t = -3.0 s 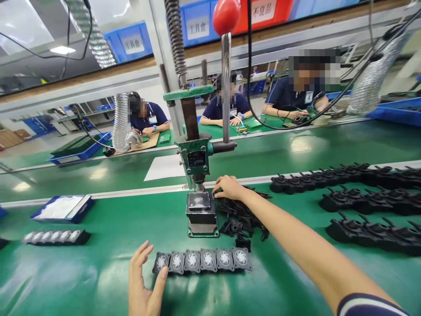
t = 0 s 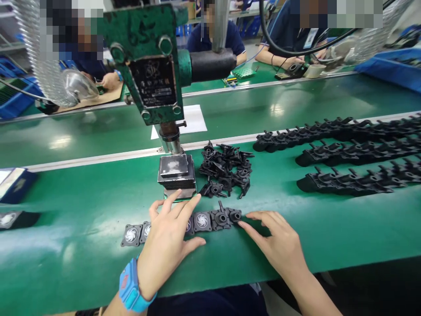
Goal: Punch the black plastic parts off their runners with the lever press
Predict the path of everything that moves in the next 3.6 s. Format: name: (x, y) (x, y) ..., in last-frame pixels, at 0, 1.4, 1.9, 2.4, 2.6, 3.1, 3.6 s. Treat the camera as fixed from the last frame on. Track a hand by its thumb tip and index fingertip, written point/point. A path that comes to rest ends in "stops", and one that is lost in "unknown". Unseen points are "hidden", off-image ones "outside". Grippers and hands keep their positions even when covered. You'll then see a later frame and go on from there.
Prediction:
black plastic pump cover with nozzles: (236, 215) (196, 221) (198, 222) (197, 223) (197, 223) (201, 224) hidden
black plastic pump cover with nozzles: hidden hidden hidden hidden hidden (243, 179) (192, 219)
left hand: (197, 231)/(199, 195) (193, 228)/(197, 198) (197, 228)/(200, 212) (196, 227)/(200, 212) (196, 227)/(200, 214) (186, 241)/(189, 202) (180, 234)/(181, 196)
right hand: (241, 219)/(245, 216) (203, 222)/(199, 223) (205, 219)/(201, 223) (202, 220)/(201, 224) (203, 221)/(201, 224) (240, 170)/(242, 170) (206, 217)/(204, 216)

